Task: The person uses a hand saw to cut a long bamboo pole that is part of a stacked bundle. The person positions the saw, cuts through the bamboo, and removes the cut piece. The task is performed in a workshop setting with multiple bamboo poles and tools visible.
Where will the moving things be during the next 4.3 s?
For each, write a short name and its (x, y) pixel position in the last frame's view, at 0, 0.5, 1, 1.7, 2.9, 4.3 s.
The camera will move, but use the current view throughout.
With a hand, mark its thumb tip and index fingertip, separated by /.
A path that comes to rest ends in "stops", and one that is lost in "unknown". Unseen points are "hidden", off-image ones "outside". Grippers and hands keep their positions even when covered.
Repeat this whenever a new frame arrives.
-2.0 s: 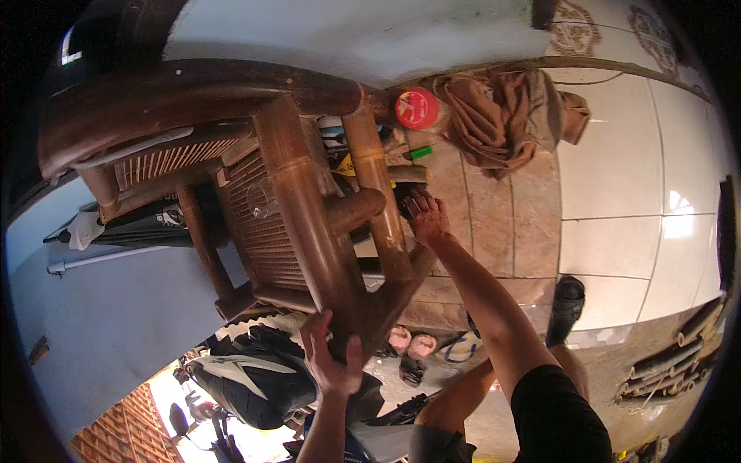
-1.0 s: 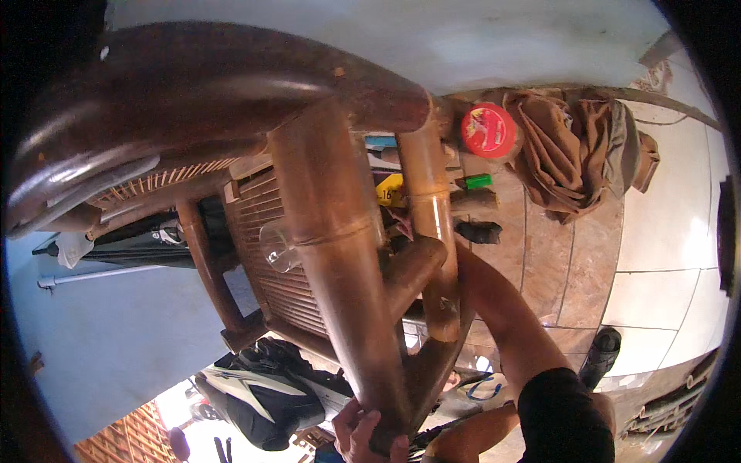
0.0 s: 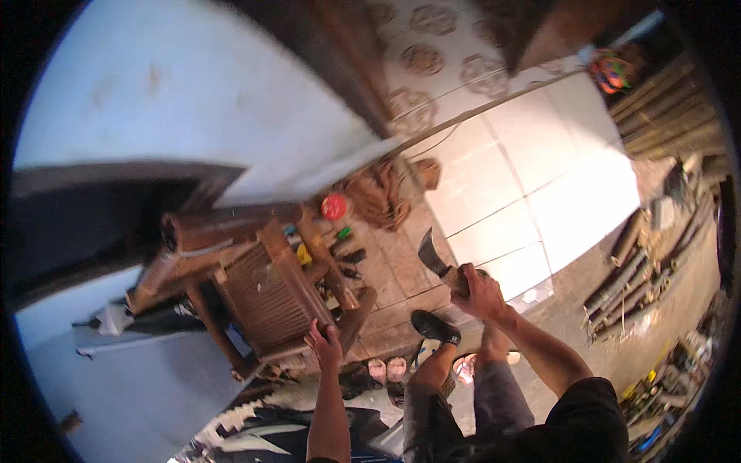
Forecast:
curved knife with wooden handle: (445, 271) (591, 388) (546, 443) outside hidden hidden
left hand: (330, 325)/(315, 318) (532, 304)/(529, 297) (573, 299)/(561, 288) (640, 363)/(637, 349) (674, 363)/(674, 354) unknown
right hand: (453, 295)/(463, 268) (561, 403)/(573, 381) (533, 438)/(530, 437) (575, 458)/(573, 456) (657, 438)/(655, 439) unknown

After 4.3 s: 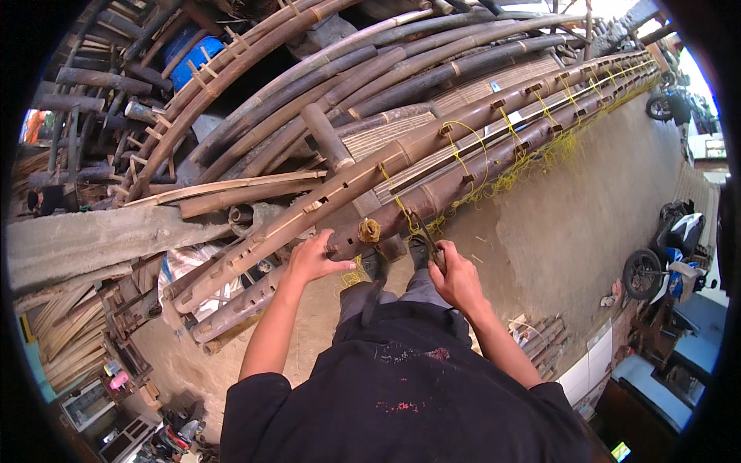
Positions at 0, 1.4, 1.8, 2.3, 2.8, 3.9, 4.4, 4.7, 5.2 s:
curved knife with wooden handle: (432, 247) (425, 249) (418, 252) (418, 254) (432, 250) (431, 247) (430, 249) (431, 247) (429, 240)
right hand: (431, 263)/(440, 244) (425, 270)/(429, 253) (422, 272)/(427, 256) (424, 263)/(427, 253) (425, 262)/(436, 251) (429, 261)/(439, 255) (430, 264)/(440, 259) (432, 262)/(441, 255) (431, 255)/(443, 251)

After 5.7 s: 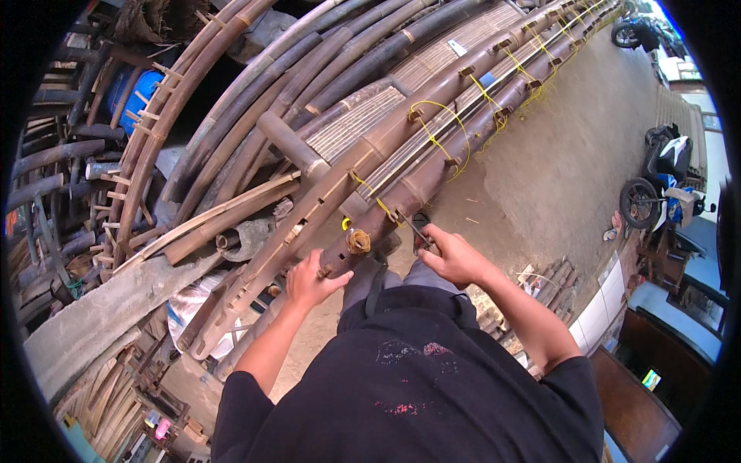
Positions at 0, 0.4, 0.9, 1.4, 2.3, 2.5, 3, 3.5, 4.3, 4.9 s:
curved knife with wooden handle: (420, 235) (467, 197) (432, 234) (423, 237) (423, 231) (420, 232) (423, 229) (429, 236) (429, 240) (432, 243)
right hand: (420, 253)/(421, 241) (462, 231)/(465, 216) (431, 244)/(438, 237) (426, 245)/(433, 238) (426, 245)/(432, 239) (428, 244)/(434, 237) (422, 243)/(425, 236) (420, 239)/(422, 245) (423, 254)/(425, 232) (432, 253)/(433, 234)

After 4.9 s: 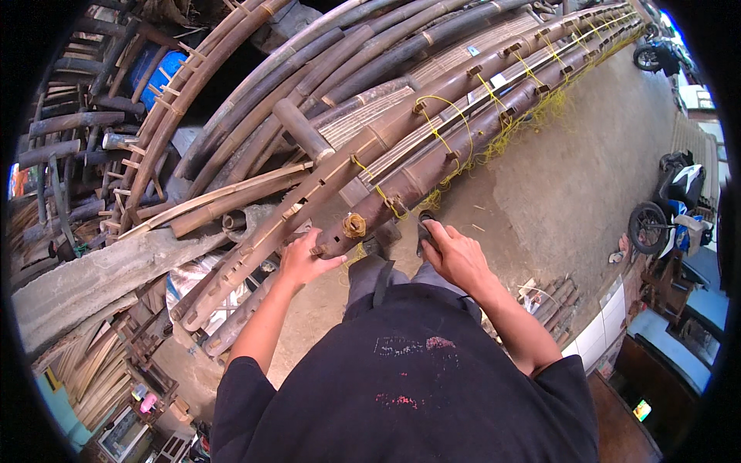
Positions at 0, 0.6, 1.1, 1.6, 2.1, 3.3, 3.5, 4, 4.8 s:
curved knife with wooden handle: (426, 235) (420, 226) (406, 225) (403, 236) (456, 227) (410, 235) (414, 231) (434, 211) (430, 231)
right hand: (425, 244)/(428, 226) (424, 239)/(428, 224) (410, 241)/(420, 233) (403, 252)/(407, 229) (441, 236)/(434, 218) (407, 246)/(416, 244) (411, 242)/(420, 240) (437, 228)/(436, 219) (428, 239)/(432, 230)

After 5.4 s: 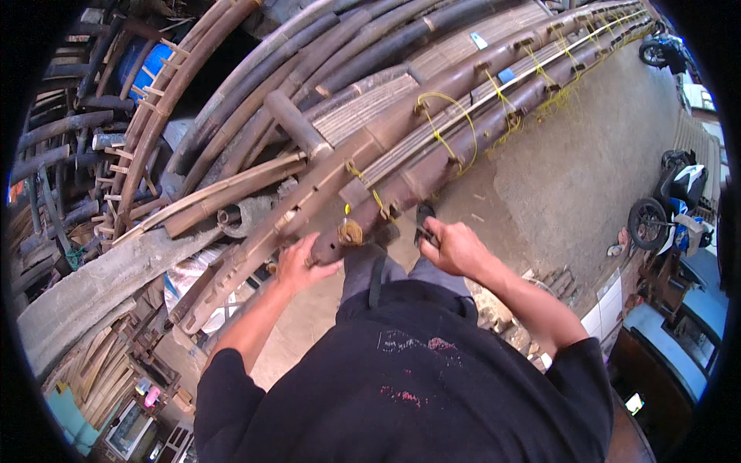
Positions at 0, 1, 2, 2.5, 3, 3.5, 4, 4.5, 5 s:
curved knife with wooden handle: (424, 233) (422, 243) (432, 210) (439, 229) (426, 228) (412, 234) (427, 236) (406, 230) (437, 207)
right hand: (425, 242)/(428, 234) (415, 252)/(421, 246) (437, 228)/(439, 217) (443, 244)/(445, 233) (433, 244)/(434, 231) (408, 246)/(417, 238) (416, 248)/(420, 244) (395, 240)/(403, 238) (441, 226)/(445, 216)

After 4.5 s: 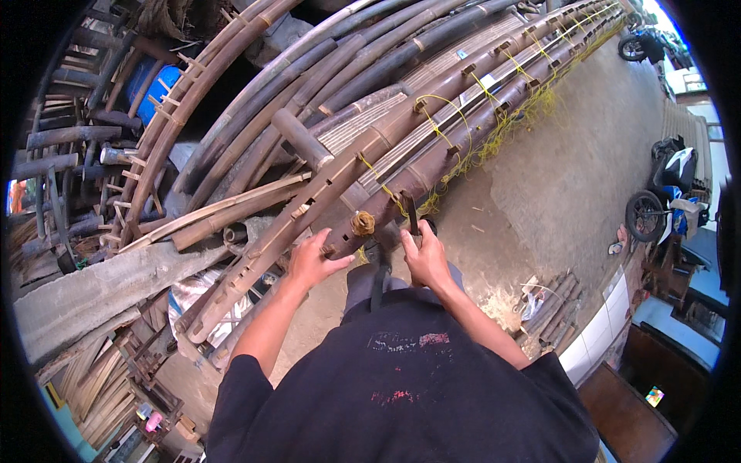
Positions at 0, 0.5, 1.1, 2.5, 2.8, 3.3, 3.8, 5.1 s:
curved knife with wooden handle: (413, 223) (441, 193) (436, 207) (433, 222) (430, 214) (453, 207) (428, 216) (463, 230)
left hand: (352, 261)/(328, 230) (352, 260)/(327, 229) (353, 262)/(330, 230) (354, 261)/(330, 228) (354, 262)/(330, 231) (353, 260)/(328, 228) (352, 261)/(327, 228) (446, 239)/(442, 227)
right hand: (404, 233)/(411, 232) (447, 208)/(450, 201) (447, 218)/(445, 206) (424, 229)/(432, 230) (427, 225)/(434, 218) (456, 219)/(455, 210) (431, 227)/(436, 218) (466, 215)/(450, 213)

